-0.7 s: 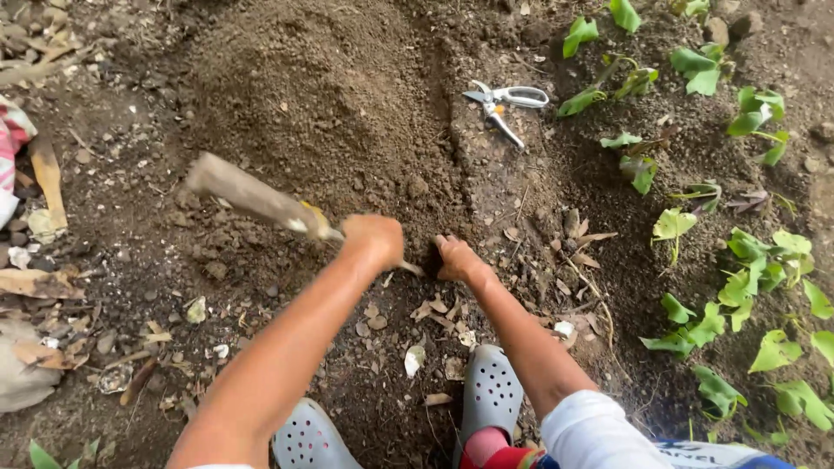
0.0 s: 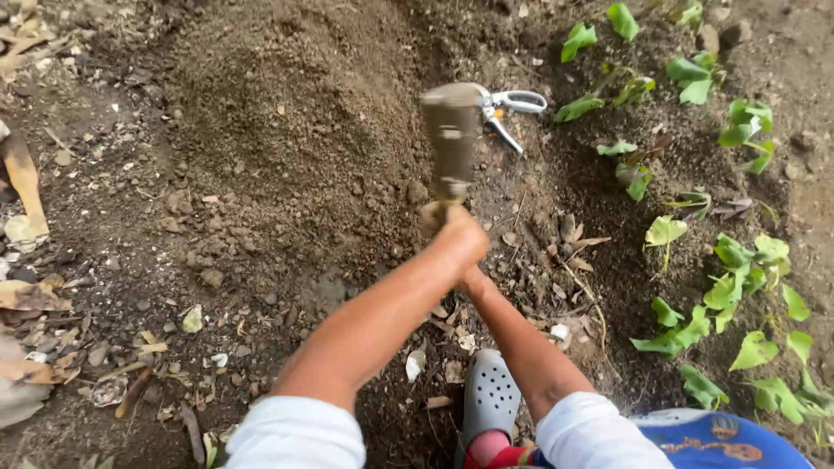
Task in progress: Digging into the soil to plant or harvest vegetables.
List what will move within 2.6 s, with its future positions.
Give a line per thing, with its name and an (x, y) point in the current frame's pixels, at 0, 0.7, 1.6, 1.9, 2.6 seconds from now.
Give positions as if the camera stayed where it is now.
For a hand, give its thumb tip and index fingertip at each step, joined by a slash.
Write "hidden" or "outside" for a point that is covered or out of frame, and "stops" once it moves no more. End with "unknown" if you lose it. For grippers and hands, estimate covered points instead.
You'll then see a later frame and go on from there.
long metal digging tool with wooden handle: (450, 180) (274, 362) (292, 237) (290, 307) (213, 305)
left hand: (451, 264)/(437, 253) (350, 334)/(354, 313) (382, 275)/(370, 267) (383, 295)/(372, 303) (338, 309)/(338, 303)
right hand: (436, 284)/(426, 253) (441, 273)/(430, 241) (450, 263)/(443, 258) (445, 260)/(441, 253) (455, 258)/(439, 253)

